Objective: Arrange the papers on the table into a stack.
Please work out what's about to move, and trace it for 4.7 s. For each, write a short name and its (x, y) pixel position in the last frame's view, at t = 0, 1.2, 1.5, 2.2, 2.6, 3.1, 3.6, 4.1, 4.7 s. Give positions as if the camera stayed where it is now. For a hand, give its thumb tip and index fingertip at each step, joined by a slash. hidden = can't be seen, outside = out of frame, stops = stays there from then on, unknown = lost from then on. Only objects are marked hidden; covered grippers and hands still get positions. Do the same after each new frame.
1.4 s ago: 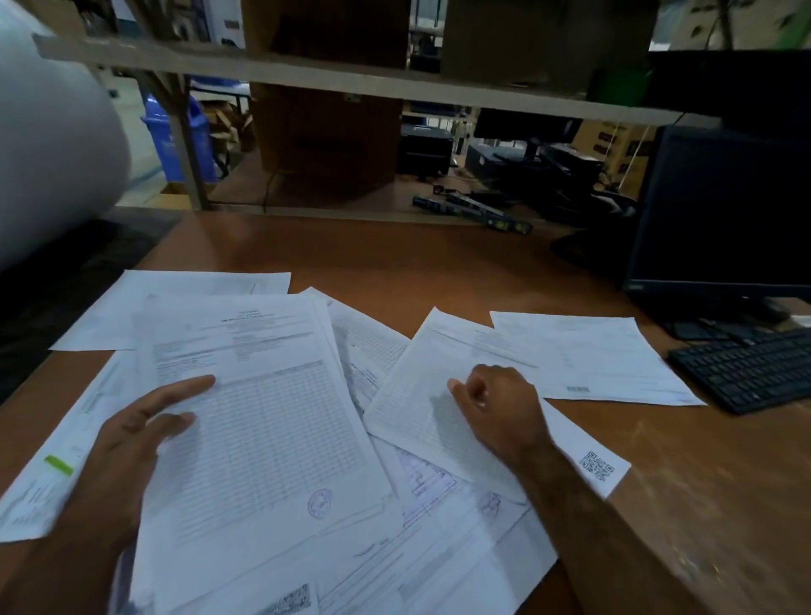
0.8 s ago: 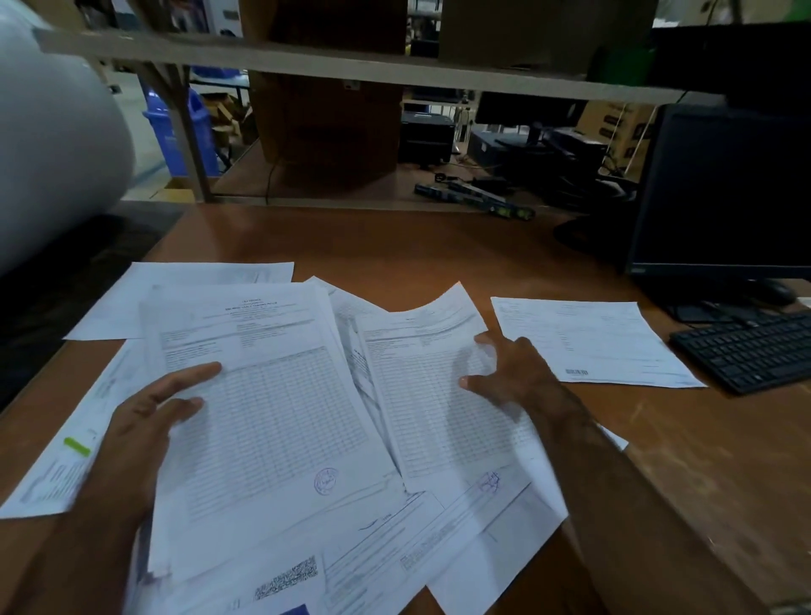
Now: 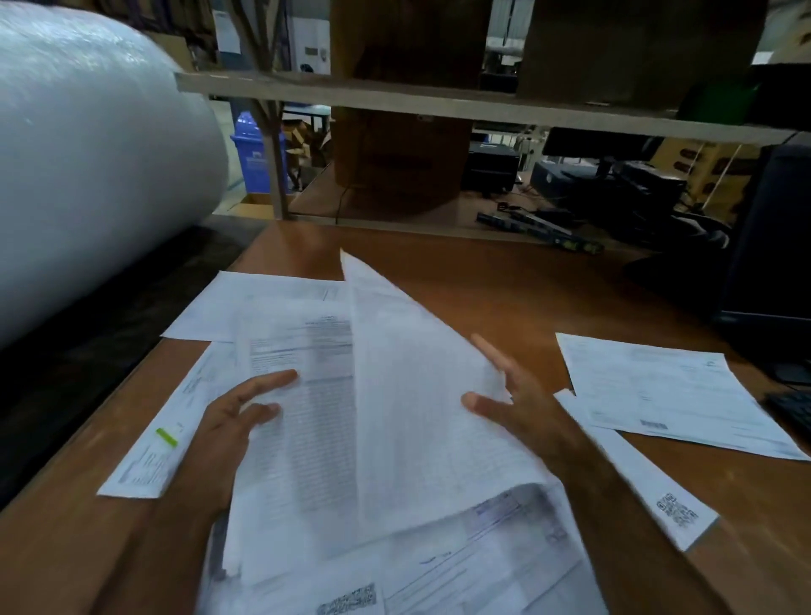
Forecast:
stack of printed papers: (310, 444) (325, 445) (327, 450) (327, 448) (331, 449) (332, 450) (325, 439) (315, 441) (316, 437)
sheet with grid table: (424, 406) (327, 434) (328, 434) (329, 435) (332, 436) (333, 438) (321, 426) (303, 434) (272, 428)
landscape invoice with barcode: (665, 393) (598, 409) (593, 430) (550, 453) (592, 364) (532, 291) (476, 448) (441, 424) (379, 412)
left hand: (277, 408)/(296, 379) (271, 414)/(295, 385) (278, 415)/(299, 387) (275, 415)/(297, 390) (277, 415)/(301, 390) (275, 415)/(299, 388) (279, 412)/(301, 383) (278, 417)/(299, 386) (273, 377)/(278, 346)
right hand: (461, 399)/(470, 338) (461, 400)/(500, 388) (478, 417)/(516, 395) (562, 417)/(584, 376) (584, 319)/(569, 292) (586, 239)/(592, 232) (504, 378)/(508, 335) (468, 408)/(470, 366) (405, 401)/(412, 351)

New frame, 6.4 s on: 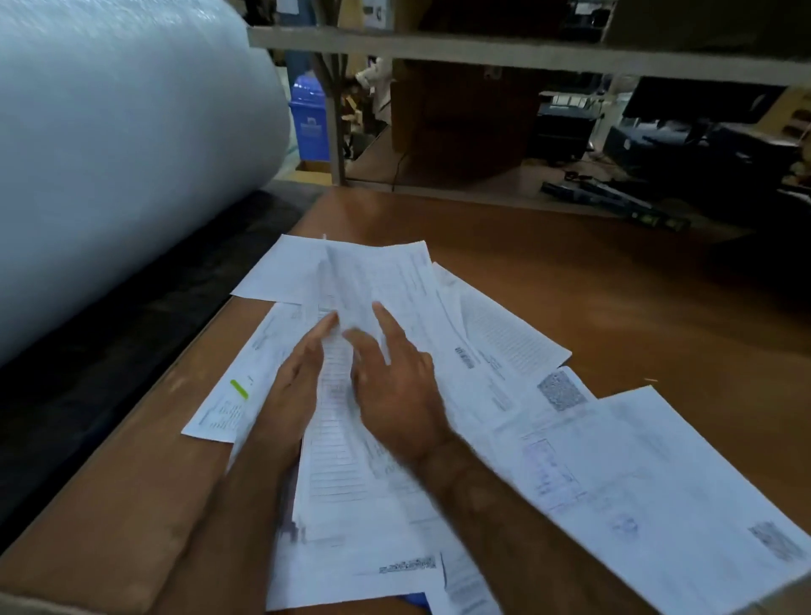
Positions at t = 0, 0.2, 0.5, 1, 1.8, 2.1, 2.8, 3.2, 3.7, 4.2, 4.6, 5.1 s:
stack of printed papers: (361, 406) (367, 412) (371, 412) (376, 408) (347, 381) (339, 373) (356, 405) stops
sheet with grid table: (329, 437) (319, 454) hidden hidden hidden hidden hidden hidden hidden hidden hidden hidden
landscape invoice with barcode: hidden (394, 356) (388, 376) (380, 383) (346, 355) (335, 340) (357, 387) (360, 384) stops
grid table sheet with round stamp: hidden hidden hidden hidden (482, 359) (484, 357) (599, 300) (560, 453) (546, 458) (529, 498) (511, 455) (500, 427)
left hand: (322, 334)/(339, 322) (330, 338)/(327, 316) (339, 352)/(330, 321) (348, 360)/(325, 306) (292, 362)/(300, 323) (276, 351)/(279, 311) (315, 371)/(335, 344) (321, 373)/(341, 348) (323, 374)/(341, 350) stops

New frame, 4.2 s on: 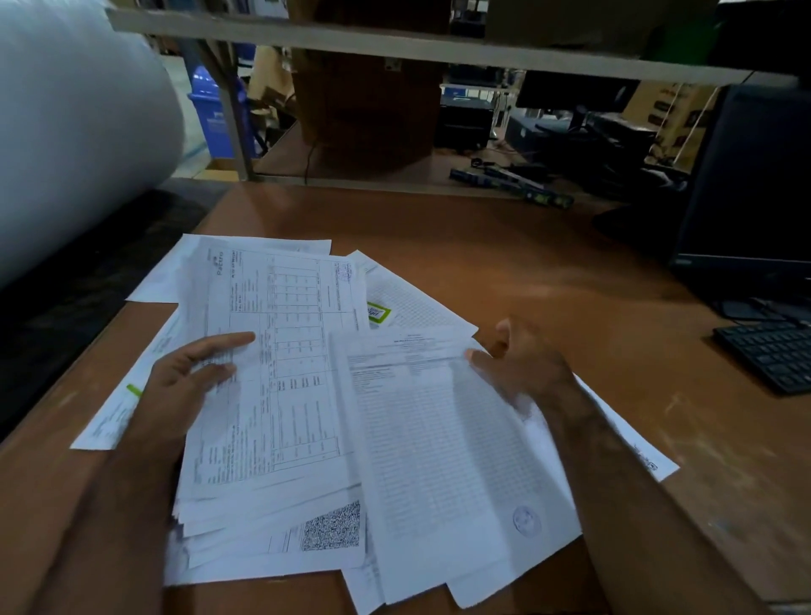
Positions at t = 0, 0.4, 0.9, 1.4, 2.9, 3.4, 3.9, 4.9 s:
stack of printed papers: (272, 393) (273, 394) (275, 392) (293, 386) hidden hidden (293, 361) (307, 380)
landscape invoice with barcode: (276, 370) (273, 371) (274, 367) (224, 368) hidden hidden hidden hidden
grid table sheet with round stamp: (444, 450) (426, 416) (414, 392) (354, 355) hidden hidden (263, 322) (306, 356)
invoice with QR code and purple stamps: (285, 545) (285, 545) (285, 545) (285, 545) (283, 446) (394, 393) (482, 384) (510, 255)
letterhead sheet with green stripe: (129, 391) (129, 391) (129, 391) (129, 391) (315, 317) (419, 323) (471, 326) (471, 326)
landscape invoice with barcode: (209, 260) (209, 260) (209, 260) (209, 260) (227, 302) (396, 276) stops
white sheet with faint print: (418, 304) (418, 304) (418, 304) (418, 304) (418, 304) (504, 267) (561, 268) (561, 268)
right hand: (462, 354)/(487, 341) (428, 374)/(459, 357) (412, 371)/(442, 309) (384, 328)/(384, 297) (246, 378)/(248, 325) (385, 330)/(415, 305) (463, 339)/(489, 315) (516, 294)/(542, 261)

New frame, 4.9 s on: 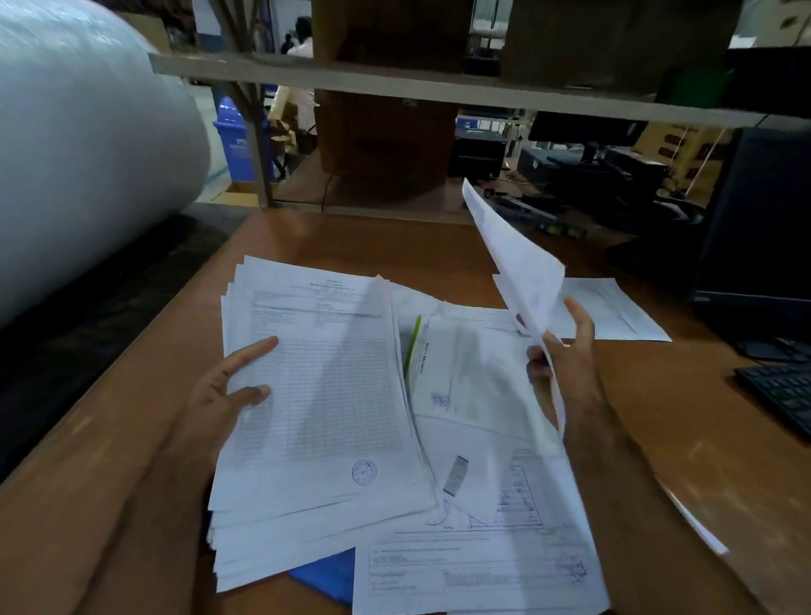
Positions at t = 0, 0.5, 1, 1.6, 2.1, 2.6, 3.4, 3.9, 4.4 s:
stack of printed papers: (319, 412) (312, 409) (312, 418) (315, 422) (310, 420) (316, 418) (323, 427) (299, 414) (293, 415)
invoice with QR code and purple stamps: (526, 292) (340, 376) (313, 393) (318, 391) (318, 390) (318, 388) hidden hidden hidden
letterhead sheet with green stripe: (482, 374) (482, 374) (482, 374) (535, 402) (511, 434) (505, 401) (341, 393) (309, 383) (316, 399)
white invoice with barcode and small QR code: (475, 463) (475, 463) (475, 463) (475, 463) (475, 463) (475, 463) (475, 463) (478, 433) (550, 443)
left hand: (272, 388)/(280, 347) (250, 348)/(270, 324) (264, 377)/(263, 332) (271, 388)/(284, 352) (268, 388)/(281, 356) (272, 385)/(285, 356) (278, 392)/(284, 341) (250, 391)/(267, 349) (253, 397)/(263, 352)
right hand: (531, 330)/(558, 297) (398, 385)/(395, 344) (383, 374)/(390, 338) (470, 428)/(468, 397) (460, 441)/(440, 399) (516, 358)/(509, 342) (375, 367)/(373, 329) (457, 396)/(477, 360) (546, 394)/(540, 365)

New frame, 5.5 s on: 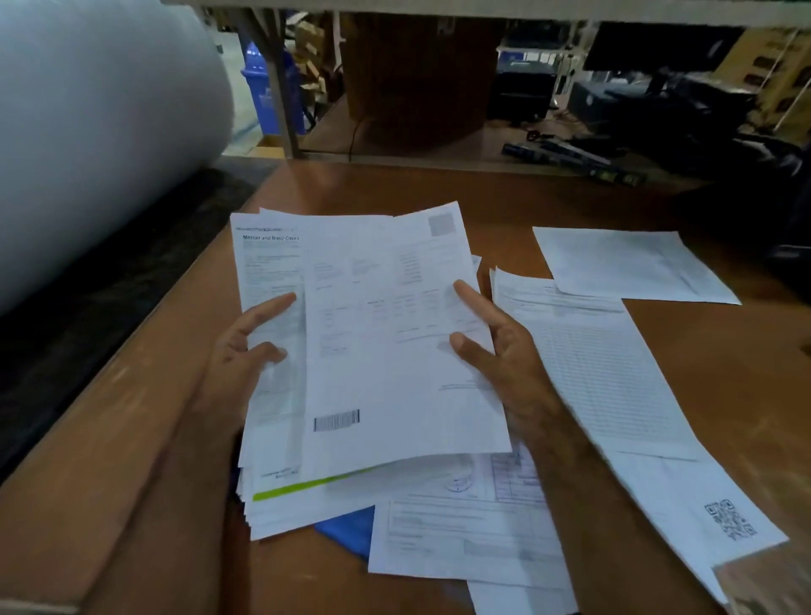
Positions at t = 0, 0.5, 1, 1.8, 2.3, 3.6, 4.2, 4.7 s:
stack of printed papers: (336, 374) (342, 373) (355, 370) (320, 370) (321, 359) (324, 373) (332, 381) (324, 371)
letterhead sheet with green stripe: (272, 342) (274, 366) (283, 360) hidden hidden hidden hidden hidden
white invoice with barcode and small QR code: (395, 336) (384, 357) (384, 345) (312, 345) (307, 341) (317, 348) hidden hidden
landscape invoice with barcode: (451, 276) (451, 276) (438, 282) (425, 288) (421, 295) (506, 302) (342, 335) (321, 335)
sheet with grid table: (596, 368) (596, 368) (596, 368) (596, 368) (596, 368) (596, 368) (596, 368) (572, 370)
left hand: (283, 357)/(294, 300) (281, 358)/(282, 290) (282, 359)/(283, 289) (269, 347)/(270, 301) (270, 344)/(262, 294) (279, 350)/(276, 304) (291, 329)/(265, 273) (274, 343)/(281, 301)
right hand: (447, 345)/(454, 296) (428, 364)/(445, 299) (418, 375)/(462, 290) (411, 308)/(459, 286) (425, 294)/(457, 257) (565, 301)/(564, 265) (384, 355)/(414, 280) (476, 360)/(499, 326)

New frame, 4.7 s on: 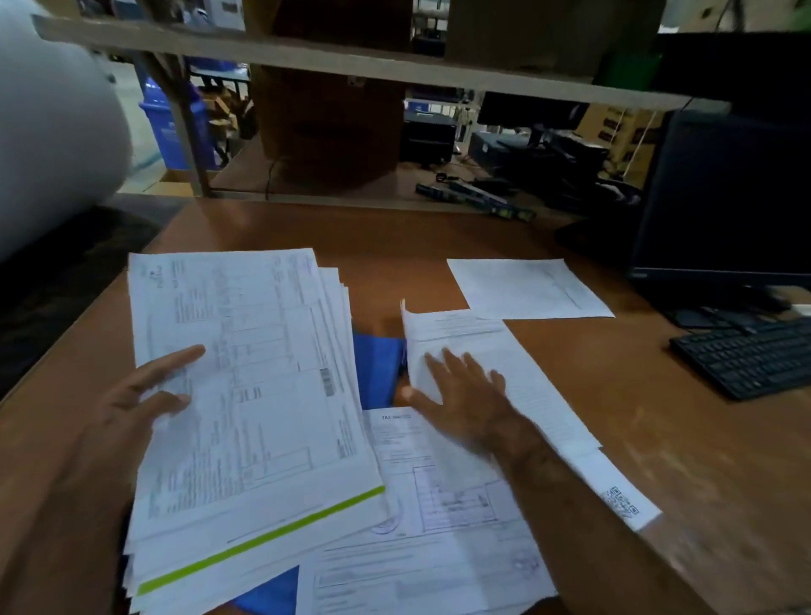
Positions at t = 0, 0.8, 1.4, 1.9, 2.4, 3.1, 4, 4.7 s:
stack of printed papers: (247, 418) (295, 406) (297, 404) (280, 390) (297, 400) (293, 412) stops
landscape invoice with barcode: (241, 380) (285, 375) (290, 372) (272, 367) hidden hidden hidden hidden
sheet with grid table: (488, 387) (475, 399) (495, 324) (467, 278) (295, 372) (296, 373) (230, 399) hidden
sheet with grid table: hidden hidden (508, 445) (508, 445) (508, 445) (468, 404) (364, 383) (280, 370)
left hand: (186, 394)/(194, 348) (240, 385)/(253, 346) (240, 387)/(252, 347) (232, 389)/(239, 344) (230, 352)/(221, 321) (234, 377)/(250, 354) (245, 377)/(246, 338) (231, 392)/(246, 337)
right hand: (403, 388)/(423, 353) (509, 351)/(509, 313) (548, 292)/(582, 234) (538, 246)/(599, 169) (347, 370)/(346, 317) (483, 347)/(474, 338) (390, 349)/(390, 300) (330, 366)/(344, 308)

